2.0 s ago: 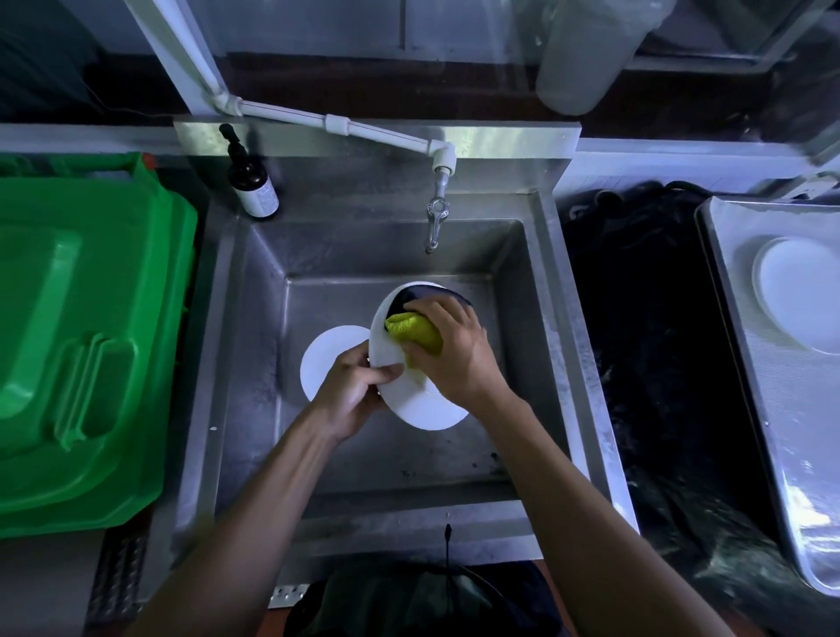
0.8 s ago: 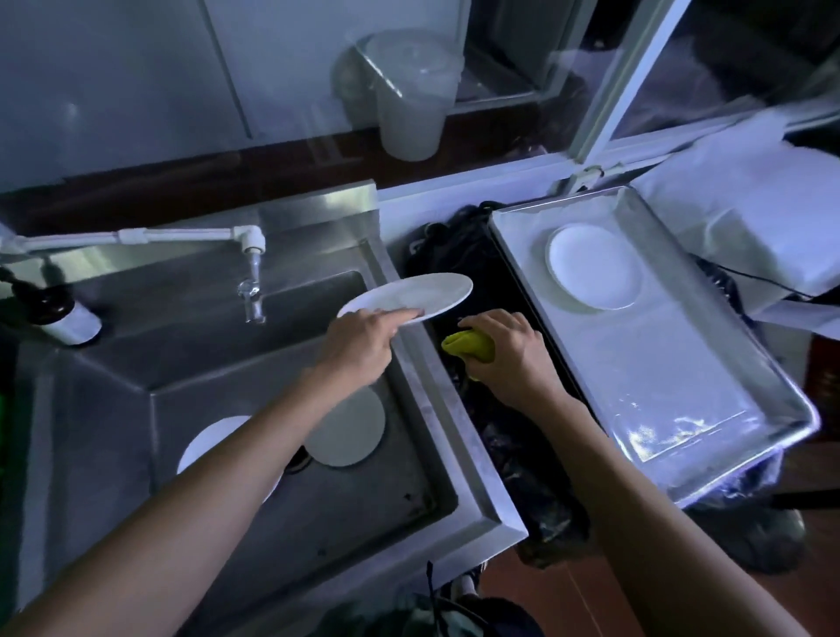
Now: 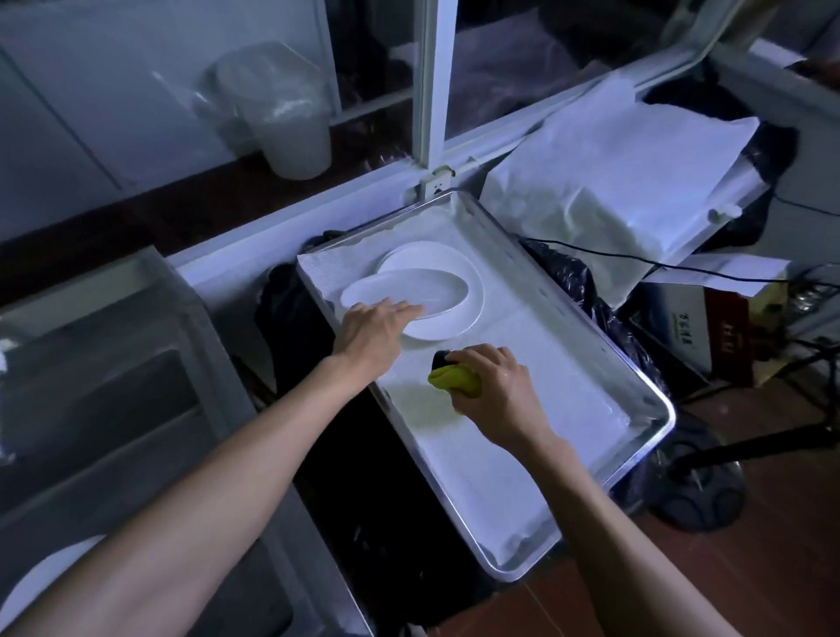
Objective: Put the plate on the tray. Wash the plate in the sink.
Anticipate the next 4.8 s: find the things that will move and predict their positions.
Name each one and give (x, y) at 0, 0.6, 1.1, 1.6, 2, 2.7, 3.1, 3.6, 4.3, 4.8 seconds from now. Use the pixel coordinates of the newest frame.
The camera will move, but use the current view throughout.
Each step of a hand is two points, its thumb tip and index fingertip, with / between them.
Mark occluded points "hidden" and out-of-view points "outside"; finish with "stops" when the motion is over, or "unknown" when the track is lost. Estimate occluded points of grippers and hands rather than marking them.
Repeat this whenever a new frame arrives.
yellow and black cleaning cloth: (454, 376) (459, 372) (467, 376) (372, 379) (139, 469) (127, 525) (177, 507) (186, 501) (177, 510) (115, 536)
white plate: (404, 294) (427, 288) stops
white plate: (196, 509) (196, 509) (196, 509) (196, 509) (196, 509) (196, 509) (196, 509) (198, 513) (191, 516) (122, 546)
left hand: (382, 325)/(422, 303) (412, 337)/(444, 302) (410, 345)/(438, 316) (314, 410)/(325, 406) (114, 534)/(133, 539) (90, 577)/(108, 552) (152, 556)/(149, 539) (160, 549)/(153, 541) (166, 556)/(171, 538) (87, 590)/(93, 556)
right hand: (457, 397)/(446, 355) (458, 390)/(453, 355) (464, 393)/(461, 359) (365, 400)/(362, 362) (131, 493)/(128, 444) (133, 544)/(125, 505) (184, 522)/(176, 497) (191, 514)/(187, 493) (177, 524)/(175, 493) (111, 559)/(113, 516)

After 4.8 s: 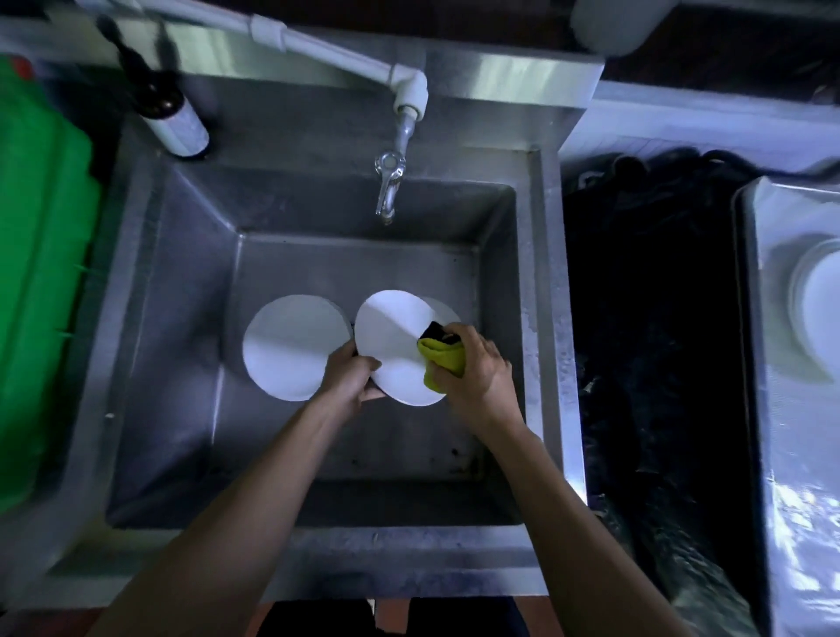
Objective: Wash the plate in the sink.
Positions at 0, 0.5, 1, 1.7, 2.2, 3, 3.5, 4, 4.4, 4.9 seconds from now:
yellow and black cleaning cloth: (441, 351) (382, 344) (378, 342) (393, 278) (331, 325) (389, 287) (397, 330) (363, 355) (398, 356) (433, 314)
white plate: (404, 348) (392, 321) (387, 309) (407, 353) (400, 349) (388, 347) (394, 315) (382, 303) (381, 309) (384, 357)
left hand: (375, 368)/(380, 339) (350, 359)/(363, 332) (338, 361)/(355, 330) (352, 385)/(364, 355) (343, 395)/(354, 361) (333, 390)/(347, 360) (353, 347)/(360, 323) (323, 321)/(336, 317) (327, 343)/(336, 328) (330, 408)/(342, 379)
right hand: (432, 368)/(444, 330) (371, 365)/(387, 314) (387, 355)/(393, 312) (404, 292)/(404, 252) (340, 346)/(331, 300) (401, 301)/(407, 259) (410, 346)/(416, 305) (365, 373)/(372, 333) (402, 380)/(410, 337) (443, 333)/(450, 294)

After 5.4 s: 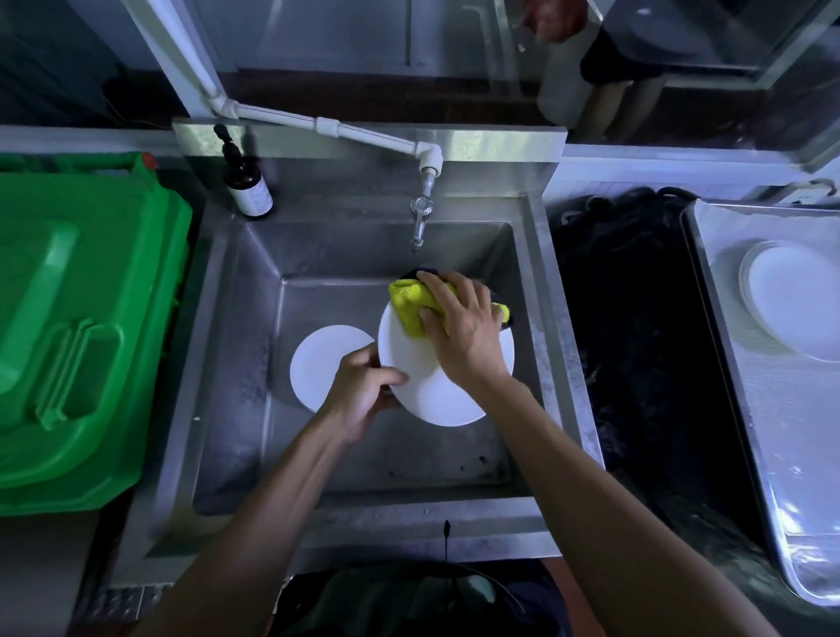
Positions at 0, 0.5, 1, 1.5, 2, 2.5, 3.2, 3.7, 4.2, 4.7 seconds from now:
yellow and black cleaning cloth: (420, 301) (405, 295) (451, 297) (415, 333) (443, 326) (468, 298) (463, 294) (450, 306) (484, 313) (486, 338)
white plate: (445, 357) (441, 351) (418, 315) (416, 298) (414, 298) (419, 305) (419, 320) (420, 334) (438, 317) (440, 320)
left hand: (405, 381)/(412, 360) (402, 374)/(410, 350) (398, 345)/(390, 336) (388, 323)/(393, 314) (381, 326)/(382, 311) (382, 327)/(381, 317) (370, 327)/(386, 306) (378, 326)/(397, 324) (380, 334)/(399, 328) (411, 316)/(426, 323)
right hand: (426, 309)/(426, 274) (407, 299)/(408, 268) (460, 306)/(464, 278) (419, 342)/(429, 313) (444, 336)/(457, 310) (464, 305)/(495, 275) (458, 308)/(468, 262) (455, 317)/(450, 277) (497, 334)/(493, 293) (503, 354)/(496, 315)

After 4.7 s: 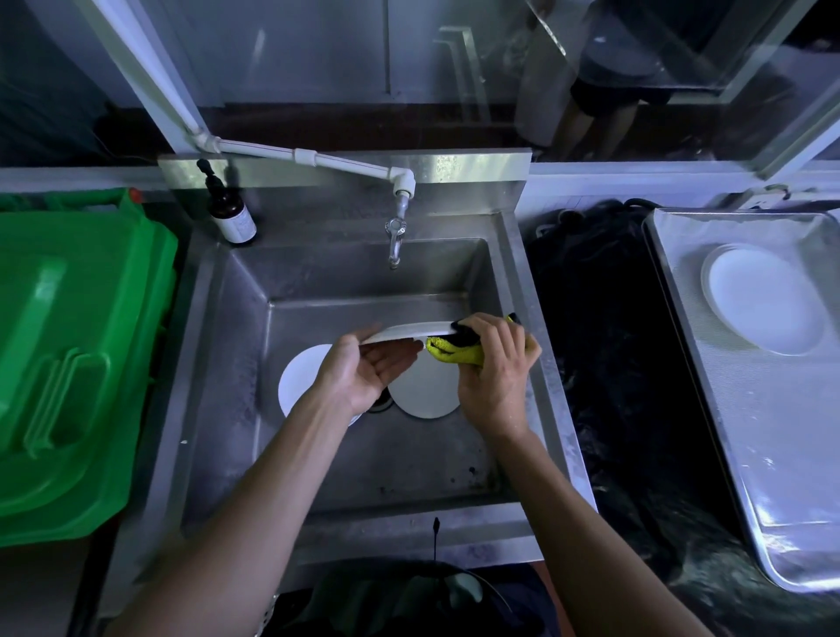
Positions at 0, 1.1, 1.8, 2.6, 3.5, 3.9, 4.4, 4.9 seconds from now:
yellow and black cleaning cloth: (457, 347) (408, 365) (405, 364) (453, 327) (389, 325) (392, 312) (426, 303) (411, 340)
white plate: (413, 332) (397, 343) (403, 330) (413, 351) (410, 354) (411, 362) (411, 352) (404, 335)
left hand: (387, 330)/(402, 336) (378, 349)/(383, 341) (379, 339)/(386, 330) (385, 367)/(393, 354) (391, 370)/(398, 354) (391, 375)/(399, 358) (385, 370)/(392, 352) (384, 342)/(395, 330)
right hand: (474, 361)/(464, 325) (414, 375)/(423, 336) (399, 373)/(417, 345) (448, 326)/(459, 309) (381, 335)/(389, 307) (386, 317)/(396, 293) (420, 303)/(431, 286) (406, 343)/(414, 321)

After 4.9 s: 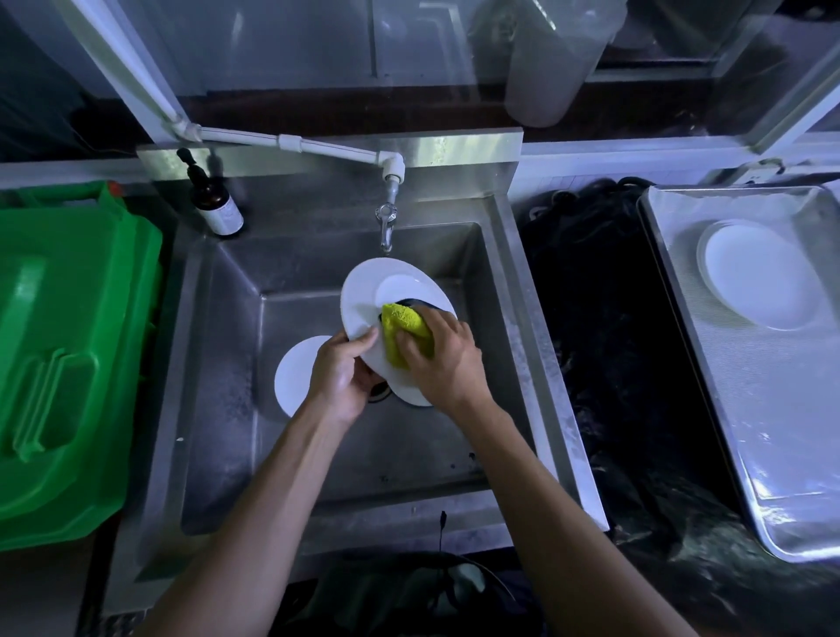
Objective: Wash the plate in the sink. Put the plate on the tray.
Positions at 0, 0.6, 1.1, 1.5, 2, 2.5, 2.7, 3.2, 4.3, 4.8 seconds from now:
yellow and black cleaning cloth: (406, 328) (411, 341) (444, 310) (447, 294) (424, 311) (484, 324) (527, 318) (733, 323) (833, 369) (828, 374)
white plate: (399, 323) (390, 313) (399, 310) (414, 332) (419, 344) (451, 307) (505, 278) (674, 240) (777, 280) (774, 272)
left hand: (378, 331)/(390, 319) (361, 324)/(374, 317) (369, 330)/(382, 315) (383, 353)/(392, 340) (392, 359)/(400, 349) (443, 320)/(445, 319) (471, 303)/(471, 310) (643, 262)/(684, 254) (736, 320)/(787, 303) (740, 315)/(779, 295)
right hand: (401, 331)/(409, 309) (400, 353)/(415, 321) (434, 313)/(456, 288) (436, 297)/(456, 265) (411, 324)/(424, 288) (475, 337)/(486, 299) (522, 328)/(531, 289) (722, 336)/(743, 290) (823, 370)/(834, 345) (818, 375)/(830, 352)

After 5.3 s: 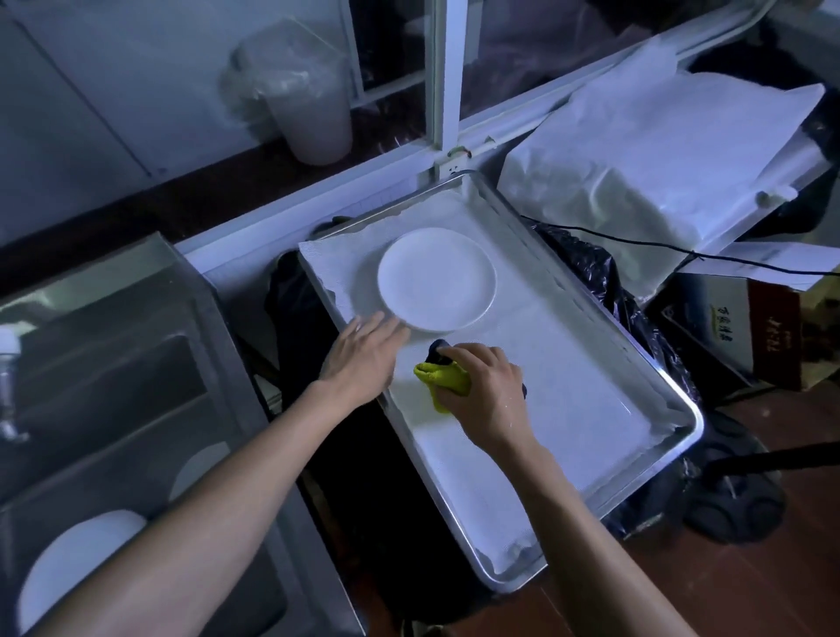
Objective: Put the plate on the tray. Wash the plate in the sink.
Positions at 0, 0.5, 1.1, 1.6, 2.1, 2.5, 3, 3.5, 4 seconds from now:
yellow and black cleaning cloth: (442, 376) (235, 416) (128, 491) (172, 483) (175, 491) (181, 507) (151, 522) (19, 591) outside
white plate: (199, 472) (199, 472) (199, 472) (199, 472) (191, 494) (197, 497) (129, 529) (11, 565) (6, 555)
left hand: (385, 352)/(403, 329) (207, 444)/(222, 436) (114, 534)/(126, 512) (172, 509)/(174, 498) (169, 515)/(164, 507) (179, 525)/(184, 520) (127, 563)/(122, 532) (8, 629)/(11, 581) outside/(8, 575)
right hand: (433, 383)/(439, 353) (233, 429)/(223, 385) (128, 507)/(119, 474) (167, 496)/(168, 470) (169, 502)/(175, 475) (178, 519)/(177, 491) (143, 535)/(144, 503) (13, 613)/(12, 567) outside/(16, 547)

